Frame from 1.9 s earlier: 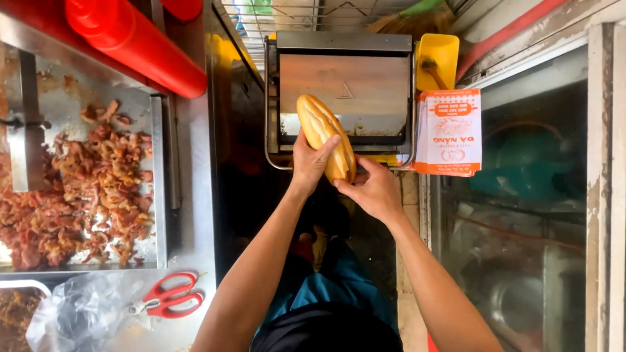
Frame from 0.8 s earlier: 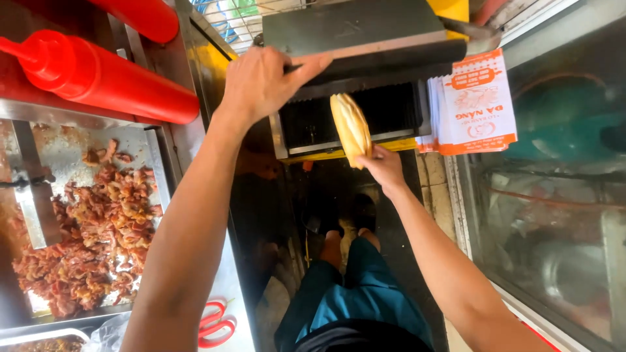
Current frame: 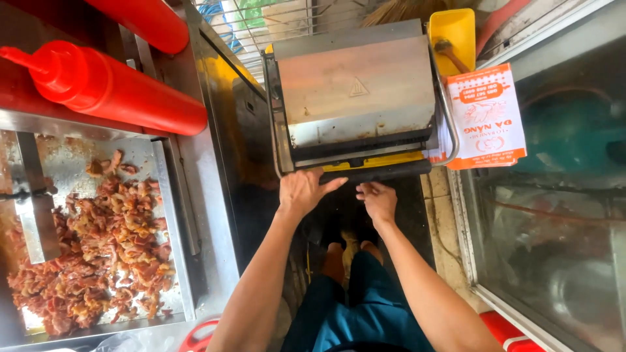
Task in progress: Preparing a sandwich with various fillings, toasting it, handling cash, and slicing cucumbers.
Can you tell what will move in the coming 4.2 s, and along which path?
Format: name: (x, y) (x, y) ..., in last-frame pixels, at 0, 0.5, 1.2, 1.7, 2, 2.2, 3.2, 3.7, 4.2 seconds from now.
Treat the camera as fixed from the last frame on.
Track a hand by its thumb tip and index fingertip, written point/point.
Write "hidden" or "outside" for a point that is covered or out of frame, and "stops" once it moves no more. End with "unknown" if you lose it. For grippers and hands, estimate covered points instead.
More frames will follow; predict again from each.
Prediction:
steel sandwich press lid: (354, 96) (334, 121) (334, 121) hidden hidden hidden hidden hidden hidden
left hand: (344, 183)/(320, 180) (327, 177)/(317, 165) outside outside outside outside outside outside outside
right hand: (362, 185)/(360, 183) (326, 206)/(325, 207) outside outside outside outside outside outside outside

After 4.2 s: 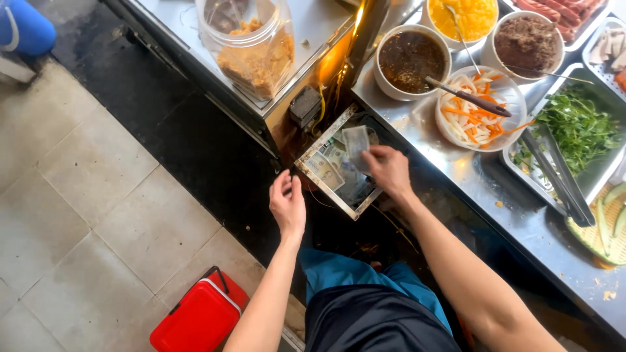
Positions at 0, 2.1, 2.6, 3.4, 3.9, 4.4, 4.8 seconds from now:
bunch of banknotes: hidden (389, 173) (389, 173) (361, 162) (332, 182) (313, 185) (313, 178)
left hand: (296, 178)/(288, 171) (616, 229)/(609, 225) (426, 192)/(422, 189) (356, 157)/(355, 162) (335, 177)/(324, 179) (323, 183)/(319, 172) (313, 169)/(322, 169)

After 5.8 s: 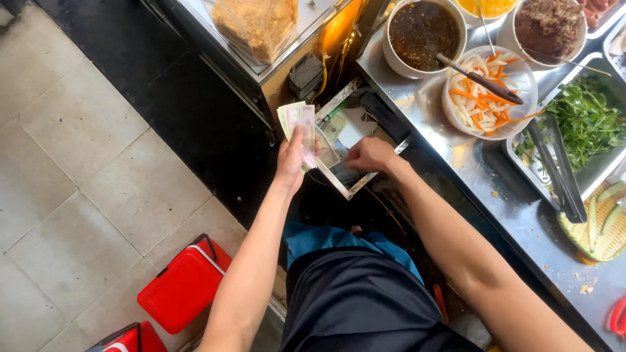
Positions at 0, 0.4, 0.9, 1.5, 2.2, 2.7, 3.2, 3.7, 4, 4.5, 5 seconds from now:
bunch of banknotes: (299, 133) (296, 135) (297, 133) (325, 121) (296, 117) (311, 126) (298, 138) (296, 130) (299, 123) (323, 135) (301, 134)
left hand: (299, 126)/(313, 132) (296, 127)/(311, 132) (309, 125)/(310, 128) (352, 129)/(339, 122) (311, 106)/(314, 120) (327, 125)/(323, 120) (299, 127)/(310, 132) (298, 113)/(310, 126) (309, 106)/(314, 121) (346, 137)/(336, 130) (308, 127)/(313, 134)
right hand: (344, 165)/(347, 159) (350, 163)/(351, 159) (355, 143)/(357, 137) (340, 144)/(347, 142) (331, 127)/(326, 122) (325, 124)/(337, 96) (344, 170)/(347, 163) (350, 155)/(351, 148) (354, 122)/(350, 116) (333, 117)/(329, 117) (360, 154)/(363, 153)

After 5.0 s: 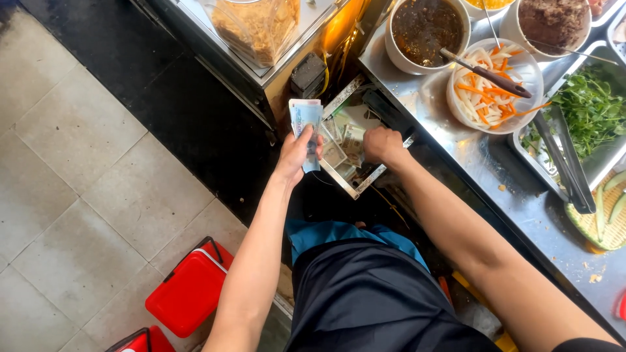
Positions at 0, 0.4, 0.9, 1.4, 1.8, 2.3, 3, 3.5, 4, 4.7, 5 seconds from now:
bunch of banknotes: (306, 132) (305, 135) (301, 136) (299, 141) (300, 144) (297, 137) (300, 134) (294, 143) (343, 142) (352, 156) (366, 182)
white face mask: hidden hidden hidden hidden hidden hidden (357, 116) (350, 170) stops
left hand: (312, 124)/(318, 132) (319, 127)/(319, 136) (316, 127)/(317, 139) (315, 131)/(315, 142) (316, 132)/(315, 140) (298, 125)/(312, 129) (312, 127)/(314, 135) (309, 138)/(309, 144) (357, 159)/(341, 141) (364, 165)/(350, 158) (384, 176)/(351, 155)
right hand: (364, 149)/(367, 148) (359, 142)/(357, 134) (359, 151)/(362, 149) (353, 125)/(370, 132) (366, 117)/(369, 121) (354, 123)/(354, 120) (375, 119)/(377, 107) (384, 125)/(384, 128) (350, 145)/(358, 149) (370, 155)/(366, 156) (370, 177)/(370, 188)

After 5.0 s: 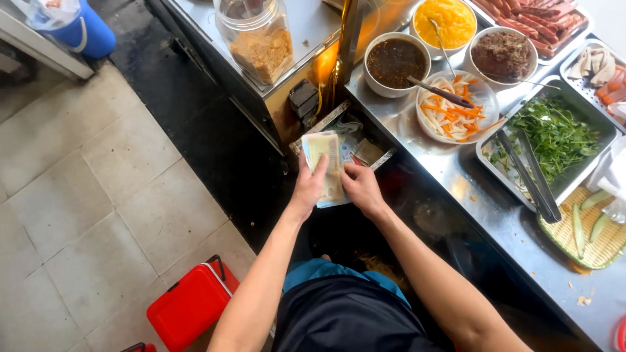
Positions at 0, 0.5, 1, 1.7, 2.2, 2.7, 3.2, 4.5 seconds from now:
bunch of banknotes: (325, 168) (340, 178) (352, 177) (334, 165) (316, 145) (346, 150) hidden hidden
white face mask: (332, 181) (332, 181) (332, 181) (332, 181) (332, 181) (332, 181) (332, 181) (86, 97)
left hand: (328, 153)/(311, 144) (346, 163)/(360, 164) (359, 193)/(341, 165) (337, 162)/(345, 175) (310, 160)/(312, 160) (311, 141)/(310, 142) (284, 154)/(289, 158) (84, 92)/(89, 97)
right hand: (333, 170)/(333, 180) (346, 176)/(342, 181) (342, 182)/(378, 135) (378, 146)/(341, 168) (314, 140)/(312, 159) (351, 147)/(346, 154) (361, 160)/(363, 160) (108, 89)/(119, 78)

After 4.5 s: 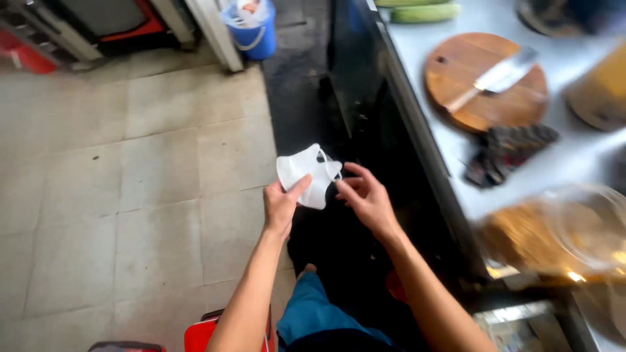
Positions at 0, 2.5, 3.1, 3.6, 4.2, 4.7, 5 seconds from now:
metal cash drawer: (520, 328) (520, 328) (520, 328) (510, 309) hidden hidden hidden
left hand: (314, 177)/(310, 178) outside (397, 313)/(400, 318) (465, 308)/(464, 309) outside outside outside
right hand: (337, 185)/(344, 168) outside outside outside outside outside outside

